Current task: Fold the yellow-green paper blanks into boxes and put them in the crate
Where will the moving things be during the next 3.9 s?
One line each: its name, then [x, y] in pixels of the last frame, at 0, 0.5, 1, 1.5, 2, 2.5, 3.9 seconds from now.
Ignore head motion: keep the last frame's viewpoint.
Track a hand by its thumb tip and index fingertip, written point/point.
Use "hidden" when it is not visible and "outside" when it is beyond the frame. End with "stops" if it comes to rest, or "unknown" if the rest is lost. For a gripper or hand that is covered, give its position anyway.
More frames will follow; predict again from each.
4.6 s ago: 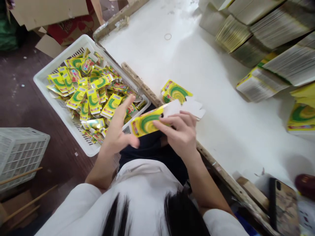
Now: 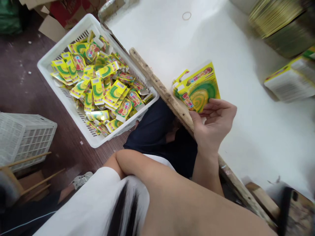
yellow-green paper box: [201, 90] [197, 94] [200, 93] [156, 110] [147, 111] [164, 106] [157, 124]
right hand: [190, 112]/[211, 102] [187, 116]/[208, 106] [189, 114]/[211, 105] [161, 124]/[169, 115] [151, 126]/[156, 115] [178, 117]/[172, 114] [158, 132]/[148, 121]

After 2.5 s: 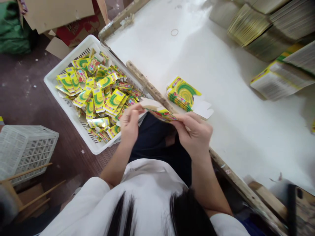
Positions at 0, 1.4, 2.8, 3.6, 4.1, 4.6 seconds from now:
yellow-green paper box: [158, 111] [155, 128] [97, 97] stops
yellow-green paper box: [187, 94] [187, 94] [131, 116] [161, 121] [167, 131] [160, 121]
left hand: [134, 112]/[140, 105] [159, 135]/[155, 119] [123, 109]/[143, 112] [165, 137]/[154, 107] [166, 138]/[166, 121] [157, 129]/[155, 113]
right hand: [172, 119]/[166, 118] [155, 136]/[146, 125] [142, 144]/[146, 126] [165, 128]/[156, 127] [161, 124]/[157, 110] [163, 125]/[155, 119]

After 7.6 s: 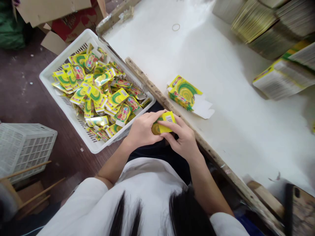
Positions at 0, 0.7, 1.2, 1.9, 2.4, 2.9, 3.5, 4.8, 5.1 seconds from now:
right hand: [162, 131]/[158, 123] [164, 130]/[159, 127] [162, 132]/[158, 126] [161, 131]/[158, 124] [161, 131]/[158, 123] [163, 132]/[159, 126] [161, 134]/[164, 113] stops

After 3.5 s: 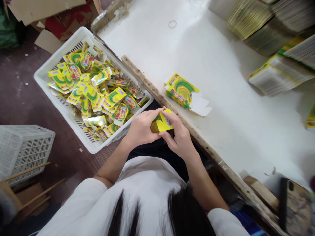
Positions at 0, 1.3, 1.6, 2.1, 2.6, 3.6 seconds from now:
left hand: [166, 132]/[165, 110] [161, 130]/[166, 109] [161, 130]/[165, 109] [161, 131]/[166, 110] [160, 132]/[160, 114] [157, 131]/[160, 116]

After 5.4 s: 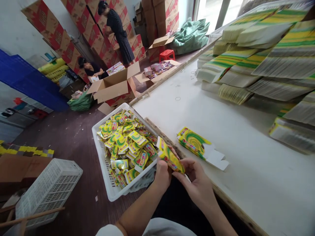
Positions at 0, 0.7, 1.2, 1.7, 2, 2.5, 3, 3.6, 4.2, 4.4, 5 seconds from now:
yellow-green paper box: [170, 156] [181, 162] [186, 175] [183, 173] [177, 173] [178, 168] [182, 173] [162, 156] [132, 131] hidden hidden
yellow-green paper box: [198, 144] [198, 144] [198, 144] [198, 144] [198, 144] [198, 144] [198, 144] [198, 144] [198, 144] [196, 142] [203, 140]
right hand: [173, 170]/[178, 165] [187, 172]/[184, 161] [188, 171]/[184, 149] [180, 174]/[184, 153] [178, 176]/[178, 157] [183, 169]/[176, 153] [184, 179]/[176, 177] [177, 166]/[171, 153] [200, 156]/[200, 148] [202, 156]/[199, 148] [205, 158]/[206, 147]

